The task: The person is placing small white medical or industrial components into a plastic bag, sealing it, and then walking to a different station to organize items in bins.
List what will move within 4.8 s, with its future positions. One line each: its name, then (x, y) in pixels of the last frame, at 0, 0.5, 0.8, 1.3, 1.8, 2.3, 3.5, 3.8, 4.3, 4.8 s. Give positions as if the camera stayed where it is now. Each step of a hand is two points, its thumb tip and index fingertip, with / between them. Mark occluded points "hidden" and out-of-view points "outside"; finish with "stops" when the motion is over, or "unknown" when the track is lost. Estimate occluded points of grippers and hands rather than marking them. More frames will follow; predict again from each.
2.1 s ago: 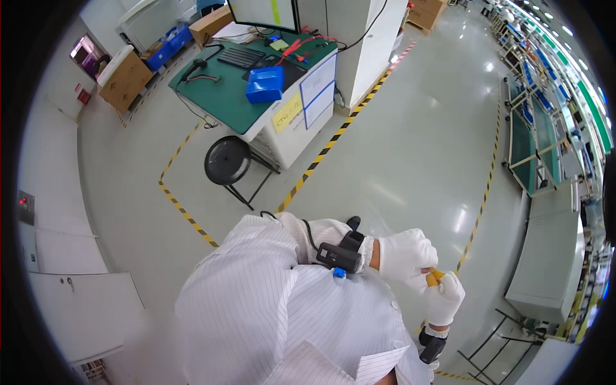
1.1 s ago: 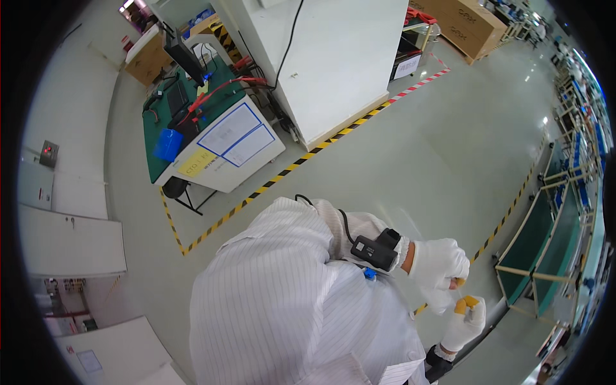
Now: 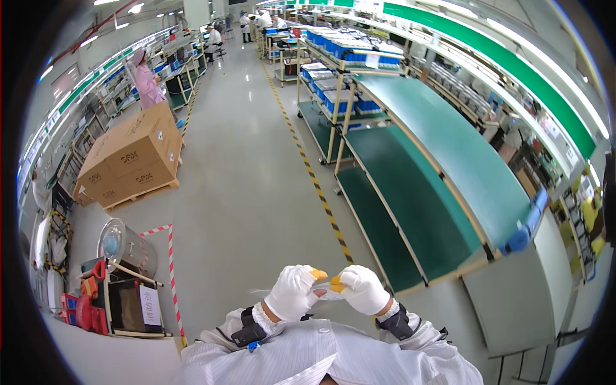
clear plastic bag of small white parts: (325, 291) (277, 153) (269, 118) (262, 77) (265, 62) (270, 50) (298, 36) (303, 36) (308, 37) (310, 43)
left hand: (320, 289)/(319, 280) (279, 146)/(275, 145) (266, 113)/(264, 113) (256, 79)/(257, 77) (258, 64)/(258, 63) (268, 51)/(268, 50) (293, 37)/(293, 37) (297, 38)/(297, 37) (301, 38)/(300, 38) (306, 42)/(306, 43)
right hand: (335, 289)/(339, 284) (289, 149)/(289, 144) (277, 114)/(278, 109) (268, 76)/(270, 73) (273, 61)/(273, 59) (273, 50)/(273, 48) (304, 36)/(304, 35) (309, 35)/(309, 34) (314, 36)/(314, 35) (314, 43)/(314, 43)

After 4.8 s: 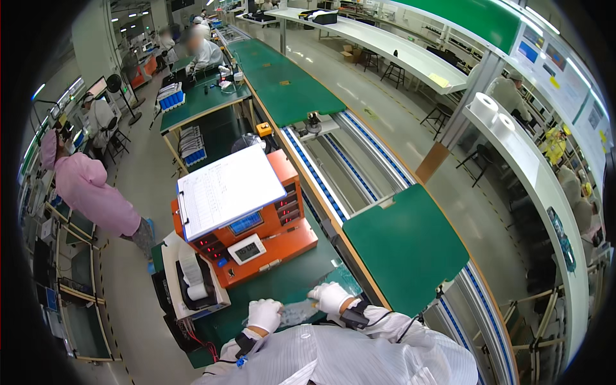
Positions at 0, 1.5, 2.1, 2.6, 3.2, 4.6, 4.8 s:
left hand: (278, 312)/(280, 310) (291, 305)/(291, 303) (296, 304)/(296, 304) (298, 306)/(297, 305) (296, 303)/(296, 303) (282, 304)/(281, 304) (283, 307)/(282, 308)

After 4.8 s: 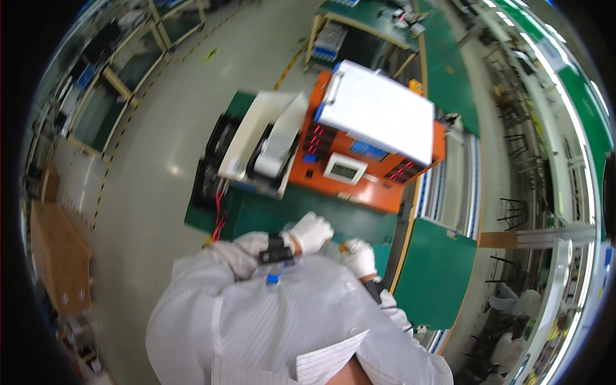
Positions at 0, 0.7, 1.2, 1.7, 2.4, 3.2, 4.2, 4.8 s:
clear plastic bag of small white parts: (332, 250) (326, 245) (329, 240) (334, 246) (335, 246) (347, 243) (335, 242) (335, 236)
left hand: (324, 239)/(322, 240) (316, 230)/(315, 230) (317, 228)/(315, 228) (329, 237)/(327, 235) (331, 238)/(328, 236) (333, 230)/(331, 226) (314, 237)/(313, 233) (310, 228)/(309, 228)
right hand: (343, 251)/(344, 249) (341, 250)/(341, 247) (345, 249)/(346, 246) (342, 251)/(344, 241) (345, 247)/(346, 244) (369, 258)/(367, 254) (359, 245)/(357, 243) (364, 243)/(366, 236)

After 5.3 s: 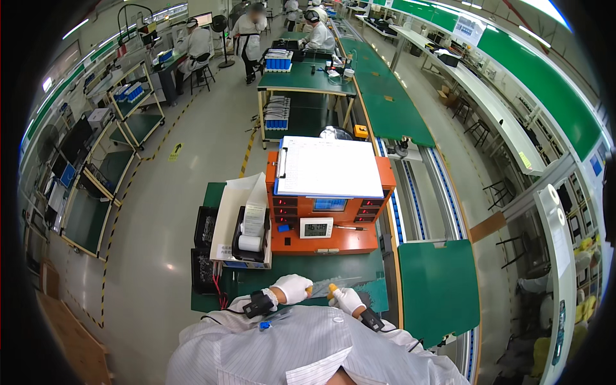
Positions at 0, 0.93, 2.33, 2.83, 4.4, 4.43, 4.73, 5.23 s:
clear plastic bag of small white parts: (329, 287) (327, 289) (329, 285) (327, 284) (321, 273) (320, 274) (323, 275) (322, 279)
left hand: (308, 295)/(306, 293) (321, 295)/(317, 293) (318, 294)/(316, 292) (321, 291)/(316, 288) (308, 271)/(307, 270) (309, 272)/(307, 270) (308, 277)/(306, 274) (305, 291)/(304, 285)
right hand: (330, 290)/(330, 297) (325, 291)/(323, 293) (327, 292)/(322, 294) (324, 290)/(321, 291) (321, 285)/(317, 282) (317, 287)/(312, 284) (302, 291)/(306, 286) (305, 286)/(309, 276)

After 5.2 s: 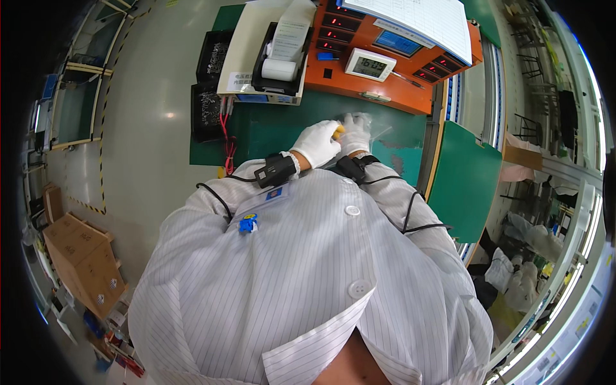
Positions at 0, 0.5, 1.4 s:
clear plastic bag of small white parts: (358, 130) (328, 143) (325, 141)
left hand: (339, 142)/(337, 134) (310, 160)/(300, 144) (305, 158)/(302, 145)

